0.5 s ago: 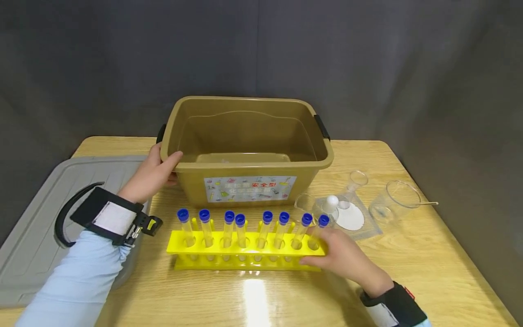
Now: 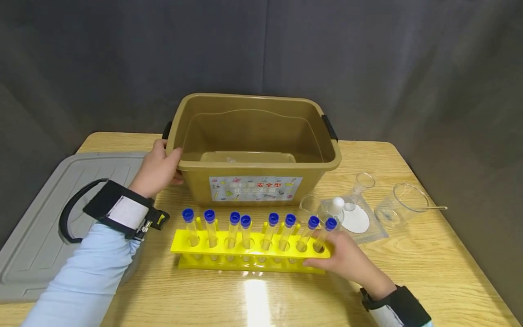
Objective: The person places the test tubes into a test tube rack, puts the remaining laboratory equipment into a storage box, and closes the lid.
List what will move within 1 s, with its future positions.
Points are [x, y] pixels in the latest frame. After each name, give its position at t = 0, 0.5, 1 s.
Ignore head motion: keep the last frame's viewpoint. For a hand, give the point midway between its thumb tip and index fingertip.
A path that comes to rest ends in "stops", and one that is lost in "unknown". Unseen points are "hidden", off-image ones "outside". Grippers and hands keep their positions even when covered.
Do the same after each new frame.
clear test tube with blue cap: [306, 237] [309, 240] [378, 240]
clear test tube with blue cap: [322, 240] [326, 247] [403, 243]
yellow test tube rack: [251, 252] [255, 255] [310, 252]
right hand: [305, 245] [308, 253] [366, 252]

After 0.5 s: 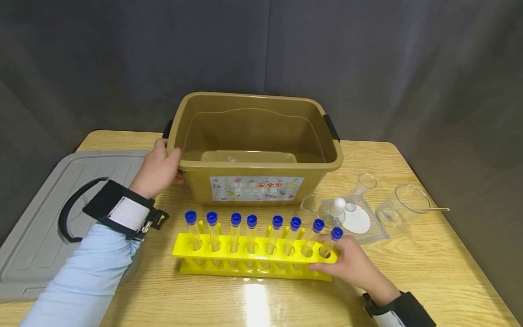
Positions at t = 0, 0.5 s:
clear test tube with blue cap: [311, 241] [380, 241]
clear test tube with blue cap: [328, 248] [405, 245]
yellow test tube rack: [256, 256] [312, 253]
right hand: [309, 253] [368, 253]

